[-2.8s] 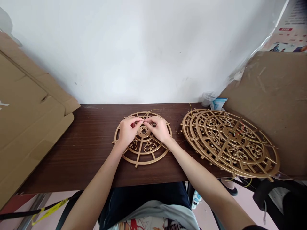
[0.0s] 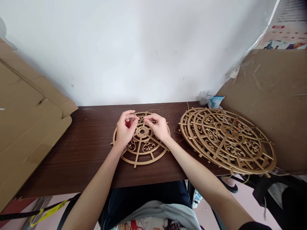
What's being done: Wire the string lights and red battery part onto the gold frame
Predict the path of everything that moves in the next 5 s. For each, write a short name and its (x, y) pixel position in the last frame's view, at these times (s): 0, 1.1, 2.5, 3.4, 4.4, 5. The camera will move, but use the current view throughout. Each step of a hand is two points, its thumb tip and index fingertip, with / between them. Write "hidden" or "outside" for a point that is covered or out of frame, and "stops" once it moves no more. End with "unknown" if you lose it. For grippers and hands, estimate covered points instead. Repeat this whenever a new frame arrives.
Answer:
red cylindrical battery part: (128, 123) (127, 120) (137, 126) (138, 131) (137, 136) (131, 132)
left hand: (137, 122)/(135, 114) (126, 115)/(125, 112) (144, 124)/(144, 117) (145, 125)/(144, 121) (144, 123)/(139, 120) (133, 117)/(129, 117)

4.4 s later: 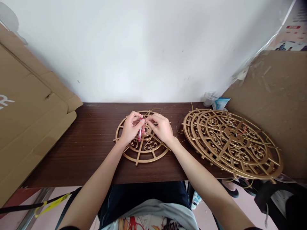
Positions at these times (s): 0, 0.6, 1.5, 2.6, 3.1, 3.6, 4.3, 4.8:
red cylindrical battery part: (140, 134) (134, 130) stops
thin yellow string-light wire: (145, 120) (146, 121) (136, 135) hidden hidden hidden hidden hidden
left hand: (147, 121)/(142, 118) (136, 115)/(132, 115) (136, 115)/(132, 117) (135, 115)/(131, 117) (135, 115)/(131, 117) (136, 116)/(132, 117) stops
right hand: (147, 121)/(145, 123) (147, 120)/(147, 122) (135, 137)/(137, 138) (136, 136)/(138, 138) (134, 137)/(134, 132) (133, 140)/(132, 134) (133, 142)/(131, 139) (133, 142)/(131, 140)

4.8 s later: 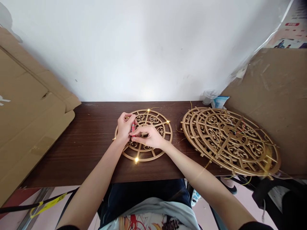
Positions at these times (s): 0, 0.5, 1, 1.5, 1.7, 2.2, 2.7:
right hand: (132, 141)/(130, 139) (132, 140)/(130, 138) (132, 140)/(130, 137) (131, 140)/(130, 137) (132, 140)/(130, 136) (131, 139)/(129, 136) (133, 137)/(129, 132)

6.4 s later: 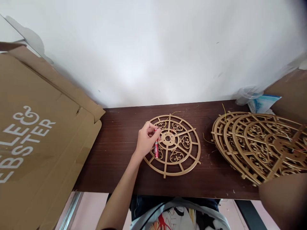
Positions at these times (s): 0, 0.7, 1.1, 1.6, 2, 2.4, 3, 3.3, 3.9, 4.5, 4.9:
red cylindrical battery part: (156, 149) (157, 145) (157, 142) (156, 137) (156, 138) stops
left hand: (161, 130)/(156, 131) (161, 128)/(157, 129) (159, 125)/(155, 127) (157, 122)/(153, 124) (159, 123)/(155, 125) (157, 123)/(154, 126) stops

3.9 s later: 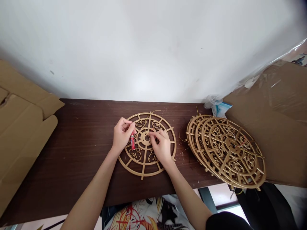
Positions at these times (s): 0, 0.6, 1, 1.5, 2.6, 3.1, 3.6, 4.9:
thin yellow string-light wire: (150, 134) (149, 135) (152, 136) (178, 140) (176, 145) (141, 157) (141, 154) (148, 144)
left hand: (136, 124)/(131, 126) (135, 124)/(131, 126) (135, 124)/(131, 126) (135, 124)/(130, 126) (135, 124)/(130, 126) (135, 124)/(130, 126) (133, 123)/(129, 122) (152, 139)/(149, 141)
right hand: (153, 136)/(148, 134) (151, 138)/(149, 139) (149, 139)/(152, 143) (166, 141)/(165, 142) (174, 147)/(175, 141) (140, 160)/(139, 160) (141, 156)/(140, 156) (149, 144)/(149, 145)

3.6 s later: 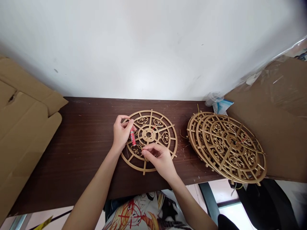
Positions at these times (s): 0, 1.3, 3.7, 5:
red cylindrical battery part: (133, 137) (138, 142) (136, 142) (139, 134)
thin yellow string-light wire: (142, 149) (150, 140) (151, 134) (150, 137)
left hand: (135, 120)/(130, 119) (153, 135)/(150, 137) (151, 133)/(148, 132) (151, 134)/(149, 128)
right hand: (143, 152)/(142, 152) (151, 140)/(150, 141) (161, 142)/(159, 137) (152, 137)/(154, 135)

